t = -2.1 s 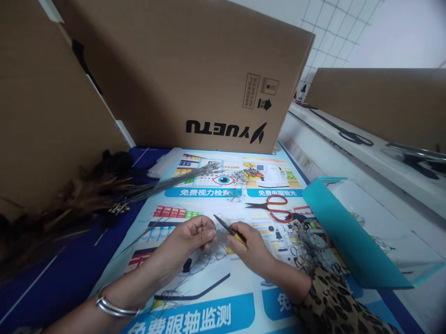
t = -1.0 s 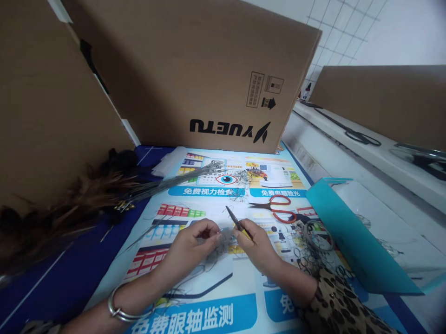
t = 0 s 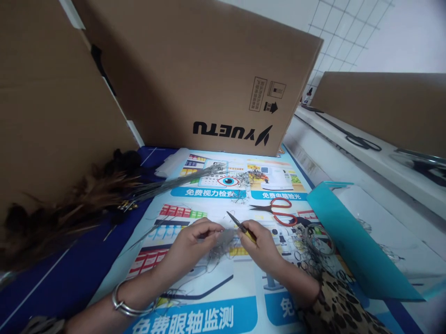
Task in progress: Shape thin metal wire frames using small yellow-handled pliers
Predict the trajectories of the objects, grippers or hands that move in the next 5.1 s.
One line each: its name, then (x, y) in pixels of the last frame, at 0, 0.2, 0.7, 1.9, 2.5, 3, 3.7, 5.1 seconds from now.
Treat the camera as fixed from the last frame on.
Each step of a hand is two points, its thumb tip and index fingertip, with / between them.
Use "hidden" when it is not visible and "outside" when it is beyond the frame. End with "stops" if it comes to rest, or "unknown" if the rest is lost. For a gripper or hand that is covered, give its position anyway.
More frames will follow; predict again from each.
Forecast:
left hand: (220, 235)/(225, 233) (219, 233)/(223, 232) (218, 230)/(220, 228) (217, 230)/(216, 228) (217, 229)/(216, 228) (216, 228)/(217, 228) (218, 230)/(221, 223) (218, 233)/(221, 230)

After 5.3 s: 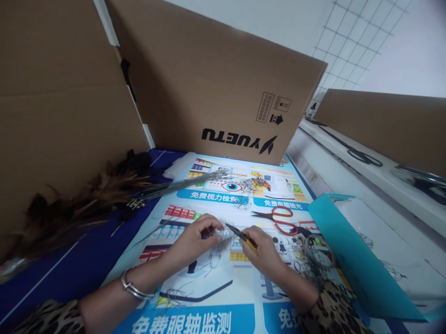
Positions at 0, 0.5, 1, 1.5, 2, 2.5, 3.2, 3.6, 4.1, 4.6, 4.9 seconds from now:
thin metal wire frame: (224, 238) (219, 239) (217, 239) (218, 239) (220, 240) (221, 242) (217, 251) (220, 228) stops
left hand: (220, 236)/(222, 231) (212, 230)/(216, 227) (210, 228)/(213, 231) (210, 229)/(214, 232) (216, 232)/(217, 236) (221, 231)/(218, 239) (222, 231)/(218, 240) (209, 218)/(211, 221) (214, 225)/(216, 229) (213, 219)/(214, 226) (212, 217)/(212, 224)
right hand: (244, 241)/(242, 238) (243, 243)/(240, 237) (243, 245)/(240, 238) (243, 245)/(240, 238) (248, 240)/(244, 234) (252, 239)/(246, 233) (249, 238)/(245, 234) (250, 234)/(248, 229) stops

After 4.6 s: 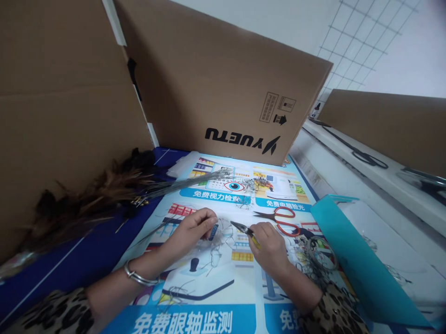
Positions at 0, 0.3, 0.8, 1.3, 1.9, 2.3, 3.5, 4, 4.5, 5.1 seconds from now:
left hand: (216, 219)/(216, 225) (215, 217)/(215, 224) (215, 225)/(219, 223) (206, 225)/(221, 218) (205, 223)/(214, 218) (209, 221)/(216, 219) (212, 216)/(215, 218) (216, 220)/(217, 222) stops

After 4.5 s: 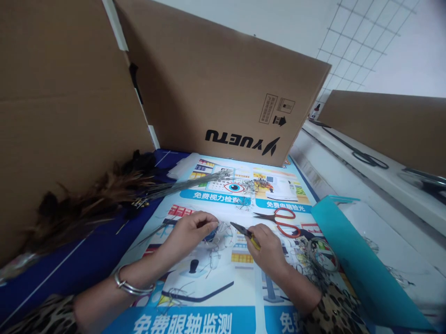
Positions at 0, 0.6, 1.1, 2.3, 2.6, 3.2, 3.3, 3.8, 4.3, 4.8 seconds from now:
small yellow-handled pliers: (247, 233) (248, 233) (246, 233) (243, 236) (243, 236) (243, 237) (243, 237) (245, 237) (241, 238) (239, 241)
thin metal wire frame: (222, 232) (223, 233) (225, 236) (225, 240) (226, 241) (224, 241) (224, 241) (222, 240) (220, 244) (219, 247)
left hand: (217, 223)/(217, 226) (217, 223)/(217, 228) (221, 231)/(225, 223) (222, 235)/(226, 237) (223, 235)/(224, 240) (222, 234)/(222, 238) (222, 233)/(222, 236) (221, 230)/(222, 233) (219, 234)/(224, 236) (220, 235)/(222, 242)
right hand: (250, 238)/(248, 234) (250, 237)/(249, 233) (249, 239)/(247, 235) (246, 242)/(244, 239) (246, 242)/(243, 238) (244, 244)/(242, 238) (245, 244)/(243, 237) (247, 243)/(245, 236) (245, 245)/(243, 237) (244, 247)/(242, 239)

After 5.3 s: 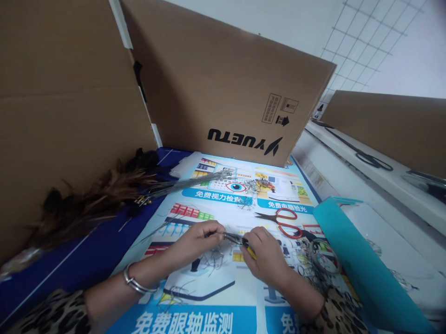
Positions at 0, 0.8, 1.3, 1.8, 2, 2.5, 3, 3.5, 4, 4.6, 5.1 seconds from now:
small yellow-handled pliers: (241, 241) (248, 239) (244, 245) (248, 238) (244, 241) (244, 241) (244, 232) (237, 233) (238, 238) stops
thin metal wire frame: (220, 248) (220, 248) (218, 253) (217, 249) (217, 251) (215, 250) (211, 247) (210, 244) (211, 247) stops
left hand: (224, 235)/(225, 241) (223, 237)/(222, 241) (222, 245)/(219, 250) (219, 240)/(219, 243) (219, 243)/(219, 248) (217, 239)/(217, 244) (213, 233)/(213, 240) (214, 231)/(212, 235) (218, 233)/(214, 238) (218, 233)/(217, 238) (216, 236)/(215, 242)
right hand: (246, 248)/(245, 243) (251, 245)/(248, 237) (247, 252)/(243, 242) (250, 247)/(247, 237) (248, 249)/(244, 239) (247, 249)/(244, 239) (245, 240)/(242, 233) (240, 240)/(237, 231) (242, 244)/(238, 236) stops

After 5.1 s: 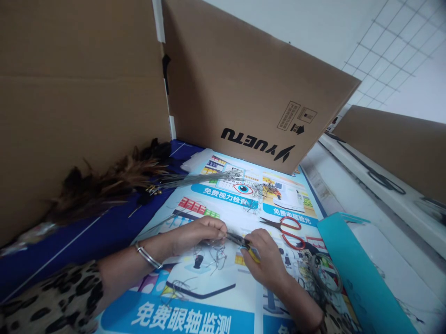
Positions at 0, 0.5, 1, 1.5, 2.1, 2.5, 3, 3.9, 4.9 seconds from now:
left hand: (223, 237)/(222, 242) (222, 239)/(222, 243) (224, 237)/(222, 242) (227, 234)/(228, 236) (227, 232)/(226, 233) (226, 234)/(224, 236) stops
right hand: (247, 251)/(244, 241) (246, 253)/(243, 247) (245, 253)/(243, 249) (242, 252)/(242, 254) (242, 253)/(242, 257) (242, 254)/(242, 256) (244, 253)/(243, 250) (244, 252)/(243, 243) (244, 250)/(243, 246)

